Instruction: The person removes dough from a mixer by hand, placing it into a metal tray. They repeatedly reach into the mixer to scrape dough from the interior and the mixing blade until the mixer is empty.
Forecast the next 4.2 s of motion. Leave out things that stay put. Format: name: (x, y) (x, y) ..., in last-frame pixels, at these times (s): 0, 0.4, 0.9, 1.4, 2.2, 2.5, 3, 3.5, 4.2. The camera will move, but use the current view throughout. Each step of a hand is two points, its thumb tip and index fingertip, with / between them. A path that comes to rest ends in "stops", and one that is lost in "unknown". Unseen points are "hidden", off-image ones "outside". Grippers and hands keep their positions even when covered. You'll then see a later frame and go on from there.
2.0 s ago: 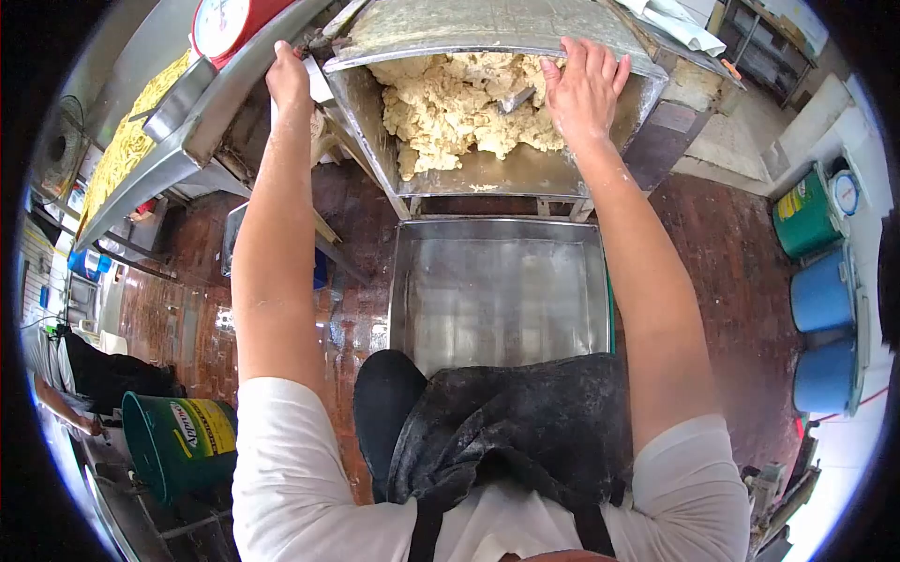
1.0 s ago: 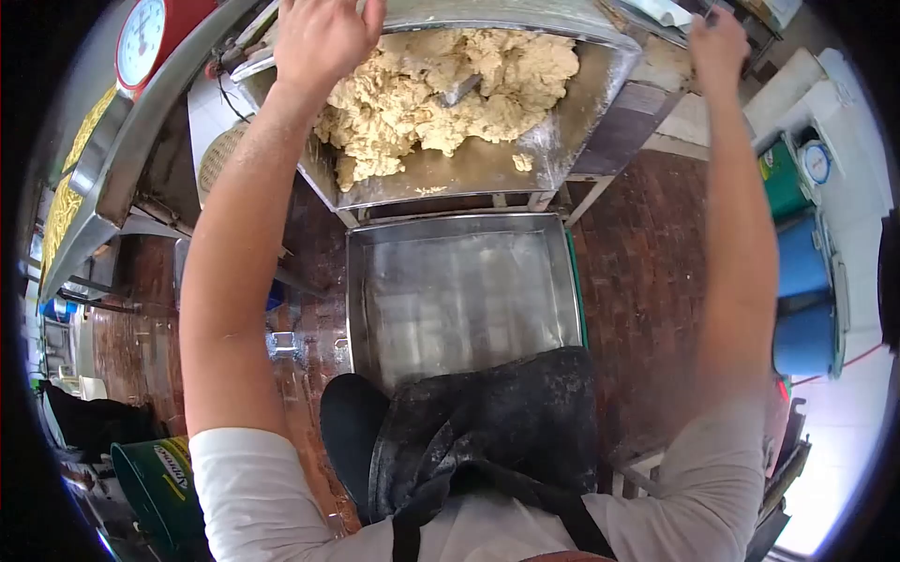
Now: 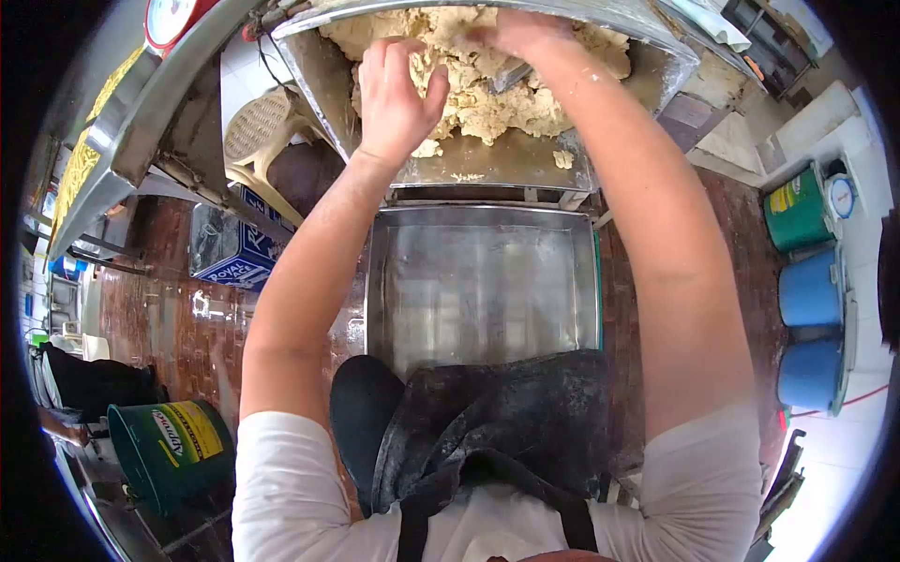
large mass of yellow dough: (471, 77) (471, 77) (435, 94) (448, 81) (436, 60) (428, 70) (443, 90) (448, 98) (448, 99)
ragged dough handful: hidden hidden hidden hidden (389, 107) (439, 185) (477, 349) stops
ragged dough handful: hidden hidden hidden hidden hidden hidden hidden (394, 124) (489, 309)
left hand: (447, 66)/(417, 31) (426, 58)/(383, 7) (418, 23)/outside (418, 46)/(378, 0) (406, 98)/(371, 76) (442, 199)/(409, 181) (405, 107)/(372, 64) (404, 95)/(374, 77) (419, 98)/(381, 70)
right hand: (472, 31)/outside (473, 38)/outside (474, 38)/outside (454, 31)/outside (475, 75)/(491, 3) (471, 73)/(489, 0) (471, 70)/outside (472, 71)/outside (461, 68)/outside

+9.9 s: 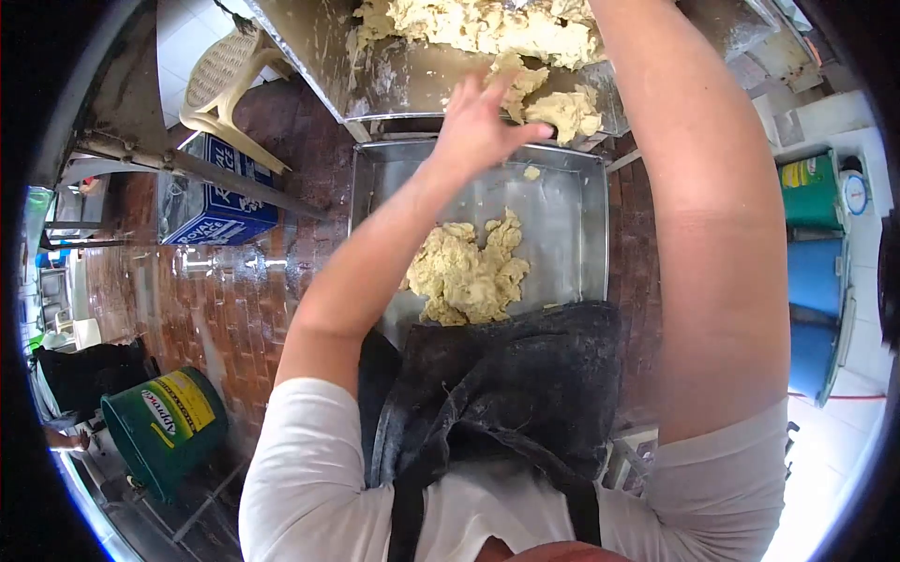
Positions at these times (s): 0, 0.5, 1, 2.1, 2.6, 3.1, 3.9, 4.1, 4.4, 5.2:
large mass of yellow dough: hidden hidden outside (427, 29) (414, 95) (425, 107) (430, 108) (432, 109) (413, 186) (421, 218)

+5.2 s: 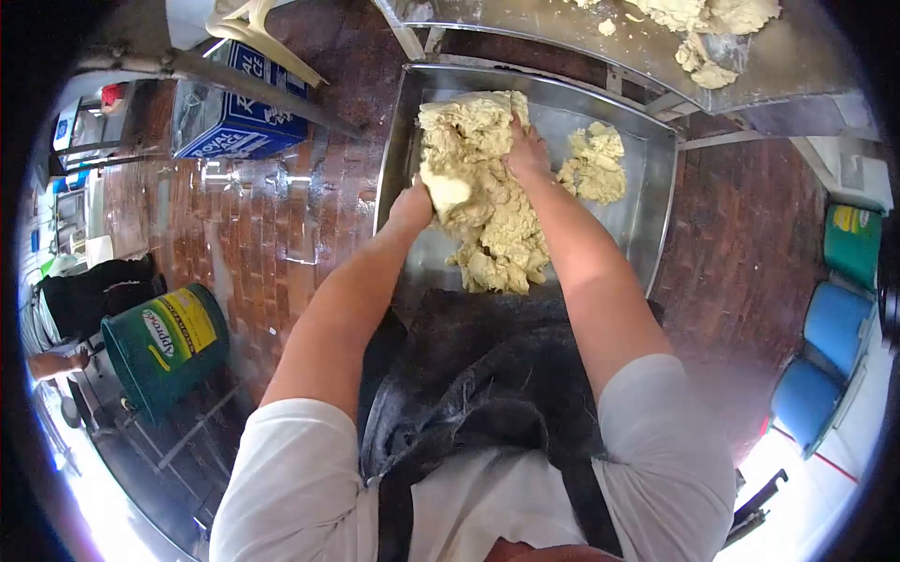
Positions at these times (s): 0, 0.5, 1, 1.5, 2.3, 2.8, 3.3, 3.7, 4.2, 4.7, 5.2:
yellow dough chunk: hidden hidden hidden hidden outside (605, 161) hidden hidden hidden hidden hidden
oblong dough chunk: hidden hidden hidden hidden hidden outside outside (689, 53) (563, 144) stops
yellow dough chunk: hidden hidden hidden hidden hidden hidden hidden hidden hidden outside (612, 44)
left hand: (429, 194)/(420, 178) (450, 198)/(448, 180) (452, 222)/(450, 221) (528, 145)/(537, 138) outside outside outside outside outside outside outside
right hand: (513, 154)/(517, 111) (499, 152)/(494, 110) (473, 145)/(452, 116) (510, 148)/(500, 129) (662, 7)/outside (622, 146)/(635, 97) outside (716, 72)/(747, 42) (563, 145)/(570, 116) outside (632, 66)/(640, 19)

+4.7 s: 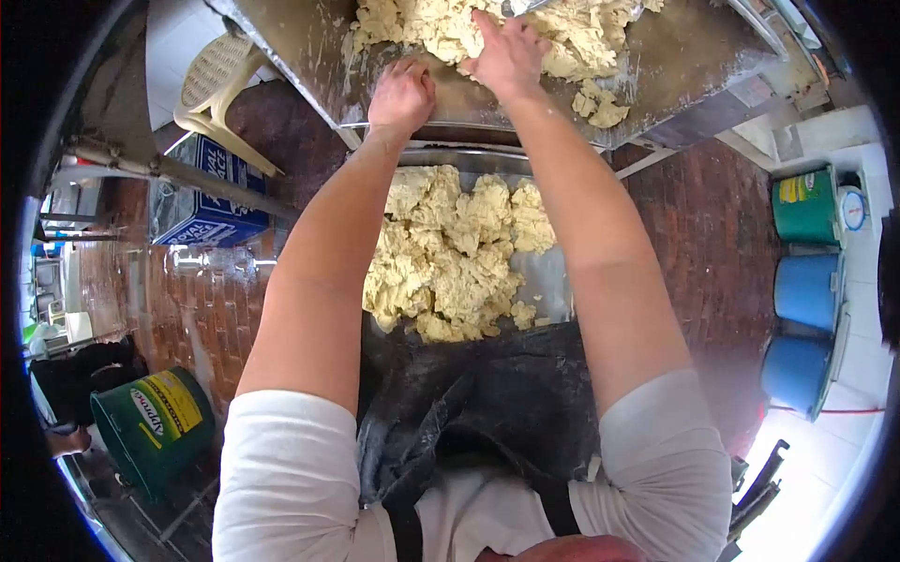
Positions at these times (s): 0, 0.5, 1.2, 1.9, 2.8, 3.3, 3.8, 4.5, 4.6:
yellow dough chunk: (485, 49) (508, 116) (546, 250) (538, 216) stops
small dough lump: hidden hidden hidden hidden hidden (548, 59) (502, 233) hidden hidden
right hand: (467, 60)/(479, 14) (527, 132)/(526, 88) (561, 264)/(565, 228) (551, 173)/(562, 157) (549, 67)/(599, 26) (535, 60)/(556, 41) (514, 236)/(516, 183) (529, 55)/(572, 35) (517, 54)/(563, 43)

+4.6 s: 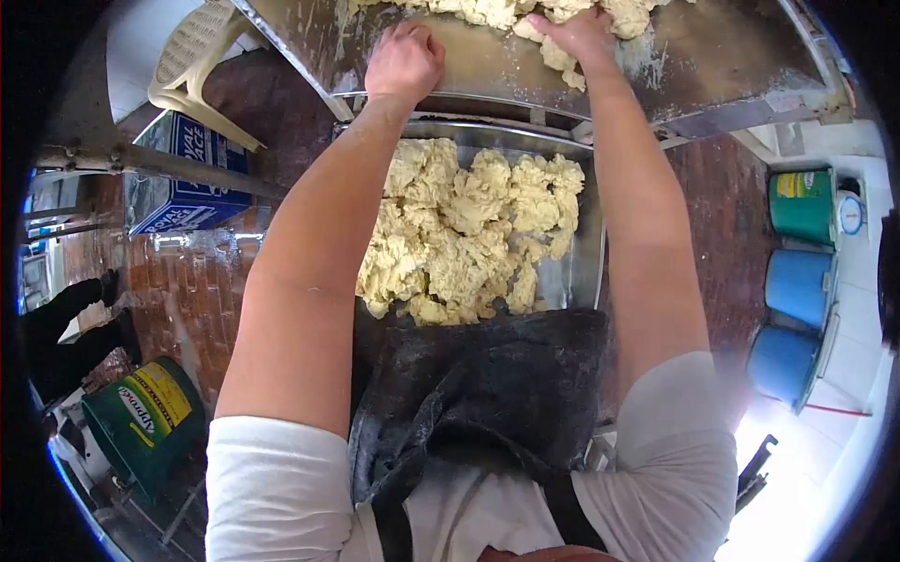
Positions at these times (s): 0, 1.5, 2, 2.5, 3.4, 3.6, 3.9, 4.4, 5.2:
small dough clump: (561, 56) (492, 37) (534, 230) hidden hidden hidden hidden hidden hidden
long ragged dough chunk: hidden hidden hidden outside outside outside (608, 9) (585, 12) (607, 193)
right hand: (535, 24)/(585, 17) (480, 50)/(505, 33) (523, 202)/(522, 177) (595, 1)/outside outside outside outside (551, 18)/outside (613, 224)/(634, 171)

